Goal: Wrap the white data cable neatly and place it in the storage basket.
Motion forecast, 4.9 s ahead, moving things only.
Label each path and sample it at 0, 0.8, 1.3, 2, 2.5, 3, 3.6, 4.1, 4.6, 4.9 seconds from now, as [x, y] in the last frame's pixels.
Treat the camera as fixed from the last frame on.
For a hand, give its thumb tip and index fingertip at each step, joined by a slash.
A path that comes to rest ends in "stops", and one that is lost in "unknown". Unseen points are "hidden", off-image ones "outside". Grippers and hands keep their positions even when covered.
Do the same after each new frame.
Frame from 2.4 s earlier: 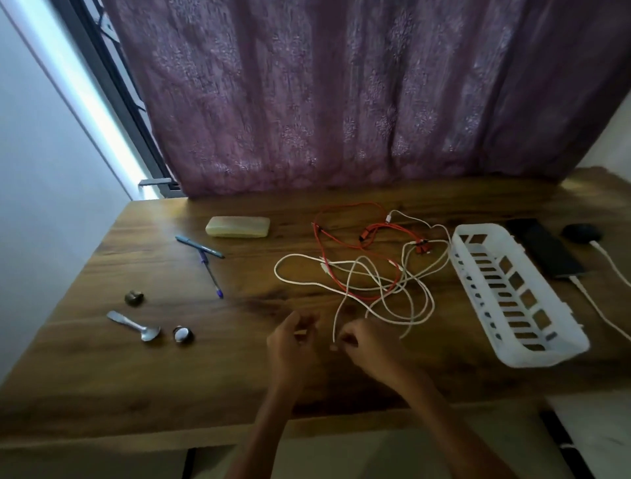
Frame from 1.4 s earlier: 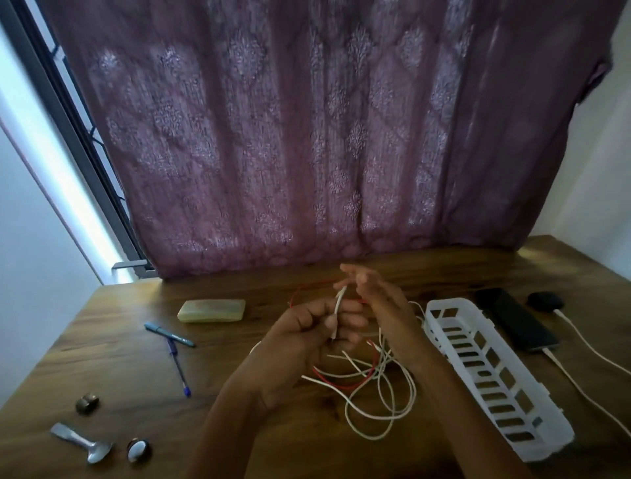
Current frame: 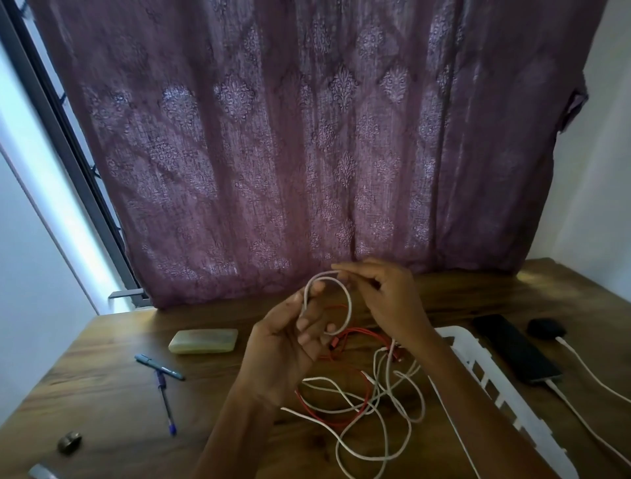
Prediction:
white data cable: [328, 301] [302, 296] [327, 298] [280, 291] [341, 323] [300, 278] [318, 299] [351, 318] [337, 313] [336, 318]
left hand: [307, 292]/[325, 288] [318, 305]/[325, 309] [312, 285]/[334, 285] [301, 297]/[297, 315] [334, 320]/[355, 319] [283, 270]/[303, 261] [327, 306]/[338, 296] [333, 297]/[360, 309] [318, 294]/[340, 307] [320, 296]/[340, 312]
right hand: [343, 273]/[332, 258] [336, 331]/[344, 333] [355, 268]/[346, 261] [332, 345]/[329, 350] [343, 284]/[335, 275] [342, 307]/[333, 299] [337, 322]/[331, 322] [355, 284]/[341, 281] [338, 301]/[333, 316] [339, 313]/[335, 298]

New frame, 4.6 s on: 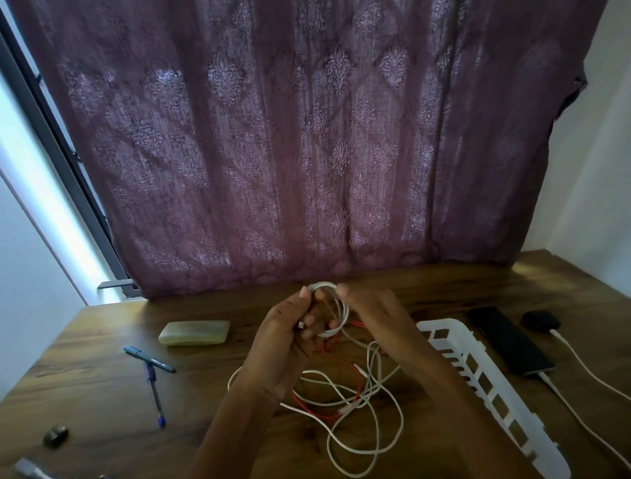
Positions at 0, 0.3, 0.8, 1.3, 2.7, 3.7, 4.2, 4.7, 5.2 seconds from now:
white data cable: [328, 308] [327, 312] [320, 311] [315, 309] [319, 317] [321, 307] [340, 319] [344, 321] [332, 312]
left hand: [308, 288]/[331, 302] [311, 290]/[331, 307] [305, 289]/[327, 297] [297, 287]/[322, 295] [301, 299]/[319, 296] [299, 295]/[307, 311] [320, 317]/[340, 296] [332, 299]/[339, 290] [312, 290]/[319, 283]
right hand: [329, 295]/[324, 311] [330, 308]/[326, 292] [326, 311]/[330, 295] [325, 310]/[325, 303] [331, 296]/[331, 299] [359, 303]/[352, 306] [361, 322]/[340, 305] [361, 306]/[345, 298] [338, 303]/[335, 312]

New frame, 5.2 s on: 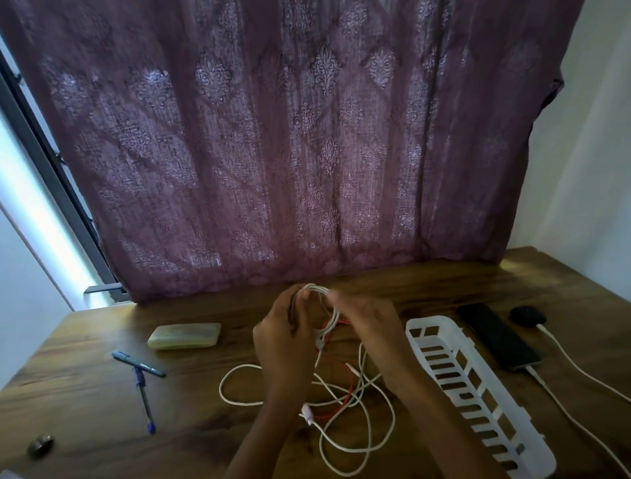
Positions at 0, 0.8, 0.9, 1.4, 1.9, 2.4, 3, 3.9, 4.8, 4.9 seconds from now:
white data cable: [321, 311] [339, 314] [336, 317] [328, 303] [342, 313] [345, 313] [322, 308] [326, 312] [323, 316] [323, 317]
left hand: [302, 290]/[309, 283] [315, 307]/[327, 293] [318, 303]/[331, 299] [313, 293]/[334, 307] [330, 304]/[346, 284] [326, 299]/[332, 281] [304, 297]/[319, 290] [310, 295]/[322, 294] [303, 304]/[322, 295] [307, 305]/[330, 307]
right hand: [327, 302]/[325, 312] [340, 298]/[343, 271] [338, 301]/[338, 274] [338, 295]/[331, 285] [339, 297]/[361, 312] [338, 286]/[362, 293] [352, 281]/[344, 292] [345, 293]/[337, 287] [328, 305]/[321, 300] [330, 306]/[321, 299]

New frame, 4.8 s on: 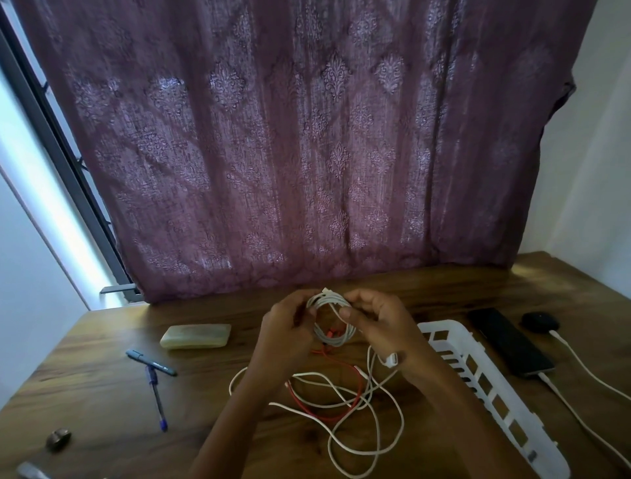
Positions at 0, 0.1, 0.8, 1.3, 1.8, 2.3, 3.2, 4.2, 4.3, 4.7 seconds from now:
white data cable: [332, 317] [333, 318] [320, 310] [326, 306] [330, 318] [321, 318] [333, 333] [342, 339] [343, 340] [350, 354]
left hand: [313, 305]/[332, 296] [317, 306]/[340, 308] [306, 294]/[326, 308] [316, 290]/[334, 308] [315, 304]/[329, 308] [305, 309]/[316, 307] [330, 311]/[337, 316] [328, 322]/[340, 314] [326, 325]/[339, 317] [342, 334]/[358, 321]
right hand: [337, 307]/[330, 301] [339, 307]/[331, 301] [376, 270]/[366, 270] [335, 317]/[335, 303] [341, 300]/[355, 314] [342, 303]/[335, 301] [337, 322]/[343, 282] [347, 320]/[367, 299] [348, 316]/[364, 301] [346, 317]/[351, 303]

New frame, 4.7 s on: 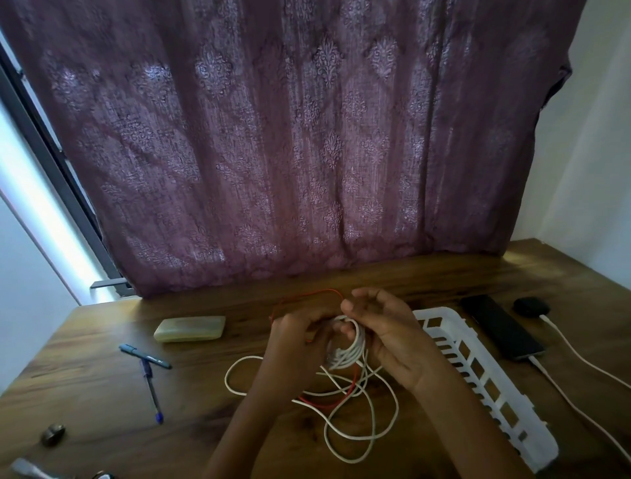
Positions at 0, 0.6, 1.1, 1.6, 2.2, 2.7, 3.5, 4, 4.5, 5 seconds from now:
white data cable: [345, 342] [336, 326] [341, 336] [336, 331] [344, 326] [341, 318] [494, 398] [496, 446] stops
left hand: [336, 322]/[352, 309] [327, 311]/[331, 306] [323, 322]/[335, 309] [320, 317]/[325, 305] [325, 320]/[335, 304] [327, 312]/[331, 305] [463, 400]/[451, 370] [475, 415]/[451, 377] [458, 411]/[443, 375] [349, 420]/[348, 397]
right hand: [340, 306]/[345, 291] [349, 322]/[354, 316] [364, 308]/[362, 306] [357, 316]/[349, 316] [348, 322]/[354, 312] [364, 325]/[353, 315] [510, 387]/[501, 381] [485, 416]/[475, 413] [476, 413]/[463, 398] [358, 390]/[353, 380]

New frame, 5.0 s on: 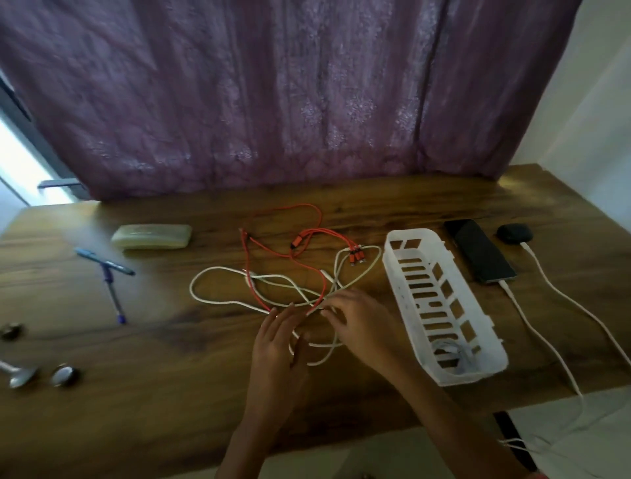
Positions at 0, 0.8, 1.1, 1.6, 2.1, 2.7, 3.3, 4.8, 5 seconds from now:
white data cable: [258, 309] [266, 305] [285, 235] [262, 230] [329, 97] [367, 65] [412, 81] [255, 156] [270, 138]
left hand: [307, 331]/[310, 309] [254, 328]/[257, 290] [223, 291]/[232, 287] [207, 219]/[214, 239] [254, 199]/[251, 213] [235, 173]/[241, 180] [263, 182]/[281, 186] [260, 149]/[274, 123] [265, 146]/[300, 147]
right hand: [320, 304]/[317, 294] [281, 303]/[279, 299] [329, 227]/[325, 216] [287, 201]/[303, 161] [338, 89]/[323, 83] [340, 137]/[375, 80] [277, 155]/[272, 169] [279, 167]/[254, 147] [287, 100]/[271, 87]

